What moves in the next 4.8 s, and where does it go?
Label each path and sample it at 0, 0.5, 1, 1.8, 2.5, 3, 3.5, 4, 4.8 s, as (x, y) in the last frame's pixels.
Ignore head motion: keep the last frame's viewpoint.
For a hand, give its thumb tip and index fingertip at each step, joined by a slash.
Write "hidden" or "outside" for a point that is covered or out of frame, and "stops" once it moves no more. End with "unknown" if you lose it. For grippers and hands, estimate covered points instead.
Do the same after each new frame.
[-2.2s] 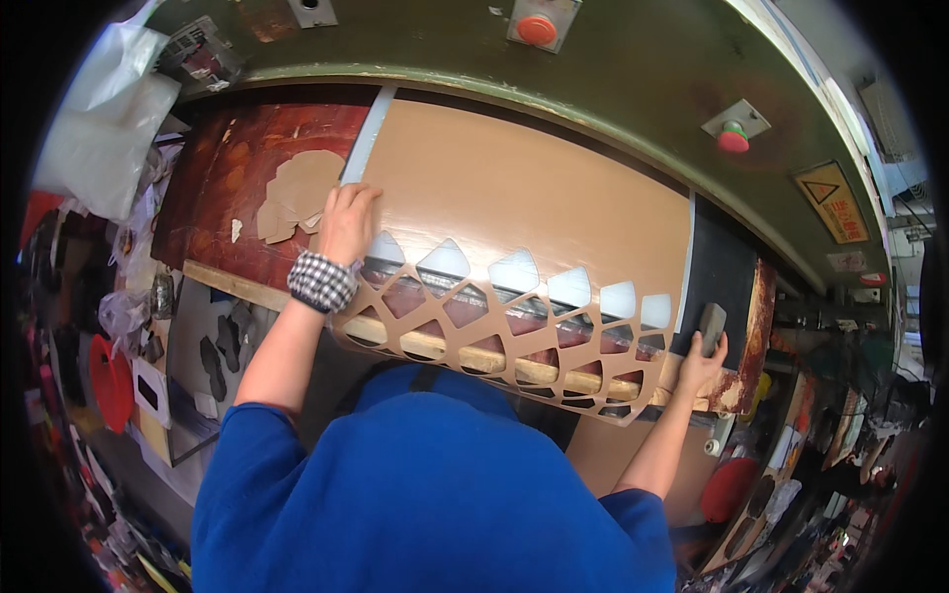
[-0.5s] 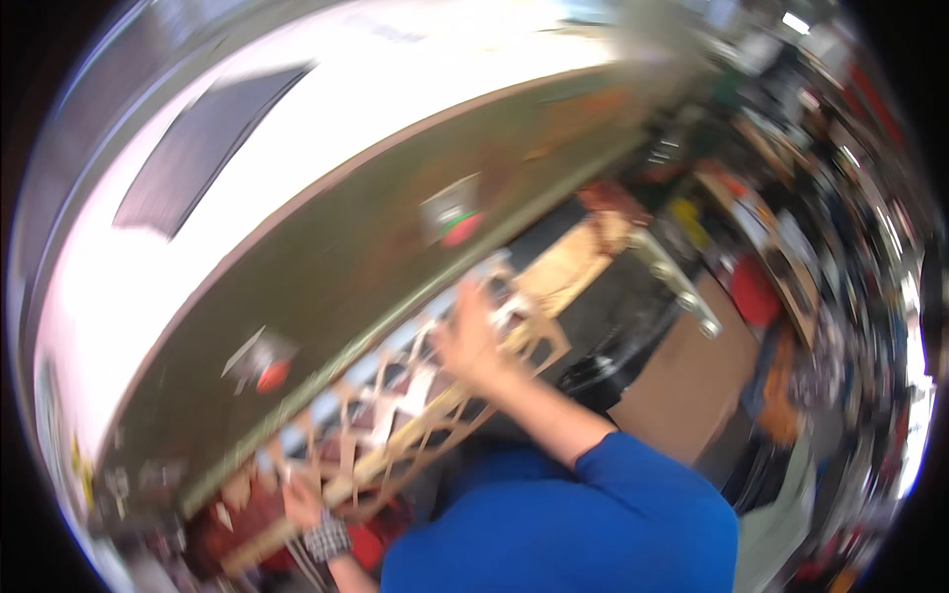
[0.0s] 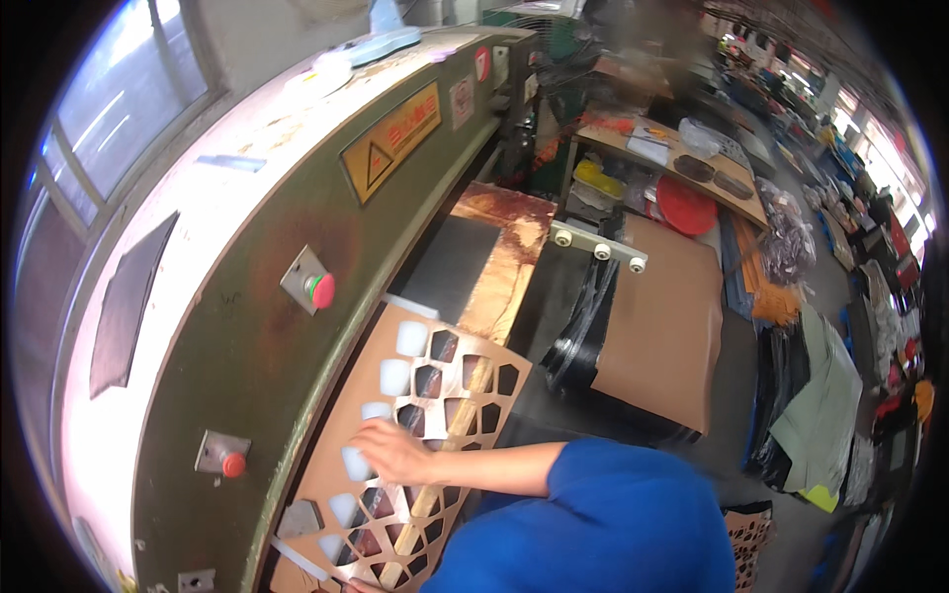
grey metal cutting die: (300, 519) (351, 506) (358, 491) (352, 493) (346, 494) (365, 462) (320, 437) (332, 445) (353, 456)
tan leather sheet with cut-outs: (383, 445) (414, 478) (412, 483) (363, 451) (404, 472) (412, 483) (380, 463) (368, 433) (415, 458)
red-brown wooden sliding board: (430, 423) (479, 511) (483, 516) (413, 475) (462, 502) (488, 509) (429, 487) (400, 427) (462, 501)
pale blue cutting mat: (374, 420) (442, 459) (433, 474) (346, 431) (424, 456) (452, 476) (380, 453) (347, 422) (434, 474)
left hand: (348, 578)/(347, 578) (425, 592)/outside (412, 587)/(407, 592) (324, 558)/(332, 562) (400, 586)/(389, 592) outside (350, 567)/(340, 576) (317, 570)/(312, 578) outside
right hand: (368, 462)/(353, 442) (367, 532)/(339, 489) (366, 474)/(340, 424) (429, 295)/(439, 296) (368, 511)/(329, 458) (389, 476)/(358, 426) (310, 294)/(347, 232) (425, 327)/(433, 326) (374, 470)/(360, 415)

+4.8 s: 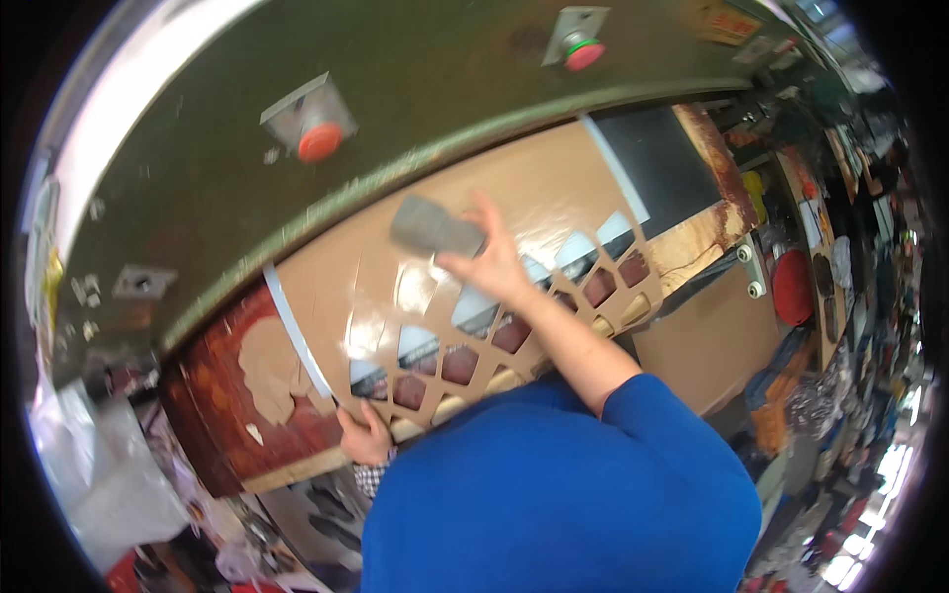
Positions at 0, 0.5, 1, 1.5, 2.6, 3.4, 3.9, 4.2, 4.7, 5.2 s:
grey metal cutting die: (436, 230) (483, 196) hidden hidden hidden (489, 190) (497, 181) (539, 217) (604, 210) (613, 232)
tan leather sheet with cut-outs: (474, 274) (467, 277) (423, 242) (431, 211) (449, 192) (481, 277) (432, 288) (477, 311) (488, 315) (469, 342)
red-brown wooden sliding board: (463, 341) (467, 346) (425, 282) (402, 239) (588, 174) (454, 275) (389, 322) (463, 357) (461, 394) (461, 394)
pale blue cutting mat: (477, 301) (481, 295) (421, 224) (418, 182) (474, 170) (422, 256) (439, 289) (509, 326) (516, 351) (516, 351)
left hand: (363, 403)/(342, 403) (365, 396)/(344, 396) (310, 315)/(292, 322) (291, 305)/(279, 308) (457, 210)/(440, 209) (540, 284)/(511, 282) (557, 351)/(548, 342) (405, 408)/(386, 396) (355, 405)/(336, 399) (322, 392)/(332, 366)
right hand: (445, 259)/(474, 196) (492, 228)/(524, 167) (523, 63)/(610, 44) (717, 242)/(736, 242) (783, 79)/(795, 77) (702, 131)/(697, 121) (506, 209)/(512, 155) (543, 232)/(556, 192) (587, 252)/(597, 213) (400, 386)/(359, 369)

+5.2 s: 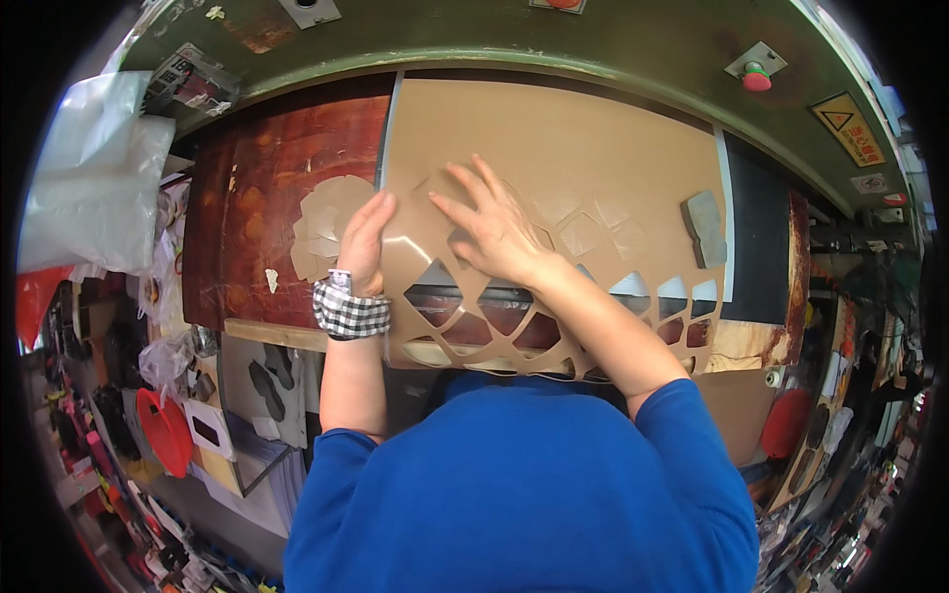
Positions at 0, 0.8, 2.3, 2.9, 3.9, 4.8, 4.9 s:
tan leather sheet with cut-outs: (549, 237) (545, 236) (582, 235) (594, 235) (591, 234) (568, 237) (569, 232)
left hand: (386, 199)/(407, 187) (451, 230)/(464, 208) (464, 184)/(488, 173) (558, 262)/(567, 205) (549, 245)/(560, 212) (571, 306)/(594, 280) (573, 310)/(597, 285)
right hand: (460, 240)/(439, 197) (458, 215)/(465, 207) (489, 268)/(509, 225) (500, 273)/(514, 252) (553, 279)/(562, 251) (618, 275)/(605, 263) (618, 276)/(603, 265)

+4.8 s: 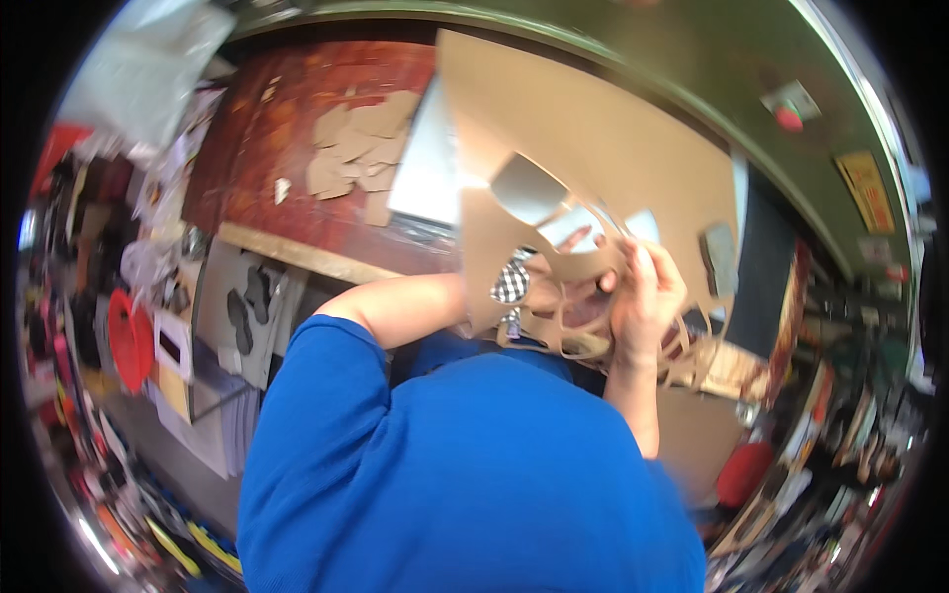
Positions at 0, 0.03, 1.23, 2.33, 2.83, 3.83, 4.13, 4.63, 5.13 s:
tan leather sheet with cut-outs: (593, 208) (596, 203) (562, 197) (547, 177) (534, 183) stops
clear plastic bag: hidden hidden hidden (151, 107) (151, 107) (141, 69) (131, 67) (206, 151) (227, 216)
large bunch of tan leather pieces: (360, 145) (360, 145) (337, 135) (329, 154) stops
left hand: (575, 287)/(602, 266) (576, 291)/(604, 271) (429, 109)/(427, 81) (392, 209)/(396, 182) (116, 153)/(107, 152) (75, 134)/(81, 137) (72, 165)/(76, 172) (146, 257)/(145, 252) (133, 262)/(142, 257)
right hand: (637, 249)/(626, 235) (637, 250)/(624, 237) (559, 276)/(566, 269) (538, 246)/(544, 239) (307, 162)/(311, 159) (263, 135)/(267, 138) (215, 176)/(219, 172) (132, 209)/(151, 195) (148, 232)/(153, 233)

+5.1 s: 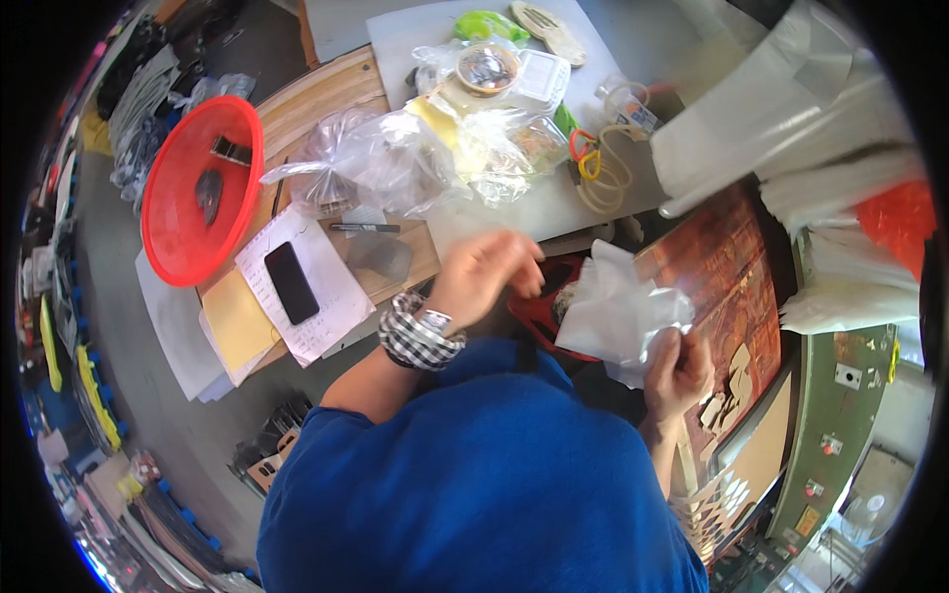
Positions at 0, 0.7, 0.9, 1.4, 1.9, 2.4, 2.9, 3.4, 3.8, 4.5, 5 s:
clear plastic bag: (623, 311) (589, 303) (543, 291) (583, 281) (643, 400) (631, 405) (642, 496) (678, 451) (658, 436) (661, 472) (647, 481)
large bunch of tan leather pieces: (730, 391) (730, 391) (730, 391) (730, 391) (730, 391) (730, 391) (727, 394) (731, 383) (766, 385) (682, 488) (676, 488)
left hand: (533, 256)/(548, 263) (543, 309)/(541, 303) (513, 307)/(511, 314) (615, 358)/(600, 347) (694, 329)/(679, 338) (729, 344)/(725, 352) (687, 415)/(722, 423) (718, 391)/(733, 411) (767, 391)/(784, 403) (666, 482)/(693, 495) (700, 441)/(711, 435)
right hand: (665, 326)/(666, 336) (627, 319)/(639, 318) (593, 310)/(605, 303) (592, 354)/(610, 352) (718, 471)/(721, 456) (704, 532)/(700, 514) (683, 547)/(697, 538) (712, 530)/(727, 517) (691, 501)/(702, 499) (687, 530)/(699, 530) (678, 539)/(685, 537)

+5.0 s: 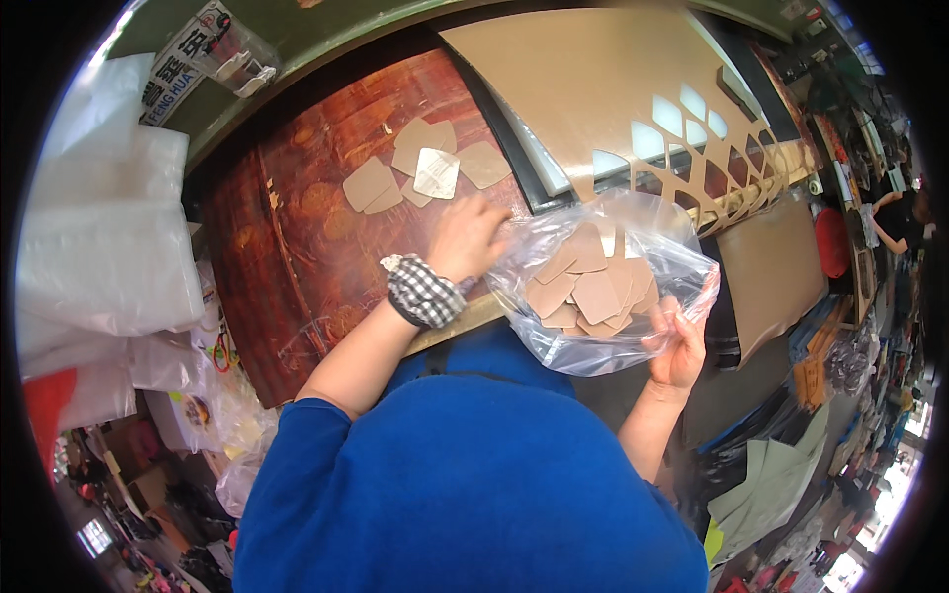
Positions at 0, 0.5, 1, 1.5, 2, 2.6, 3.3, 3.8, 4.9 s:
clear plastic bag: (601, 282) (612, 277) (612, 272) (615, 273) (535, 272) (539, 266) stops
large bunch of tan leather pieces: (590, 282) (593, 279) (592, 278) (591, 277) (516, 271) (523, 264) stops
small bunch of tan leather pieces: (426, 159) (426, 159) (426, 159) (426, 159) (426, 159) (434, 159) (398, 154) (529, 241) (526, 242)
few tan leather pieces: (371, 185) (371, 185) (371, 185) (371, 185) (371, 185) (371, 185) (371, 185) (371, 185) (356, 237)
left hand: (510, 236)/(508, 209) (540, 245)/(547, 223) (557, 229)/(555, 210) (575, 237)/(571, 199) (475, 223)/(477, 199) (450, 190)/(451, 126) (432, 166)/(392, 141) (432, 219)/(432, 199) (385, 239)/(349, 212)
right hand: (679, 315)/(705, 267) (674, 304)/(705, 253) (666, 292)/(698, 244) (660, 287)/(694, 235) (603, 279)/(632, 218) (611, 289)/(642, 231) (602, 291)/(633, 230) (603, 300)/(643, 244) (598, 282)/(635, 218)

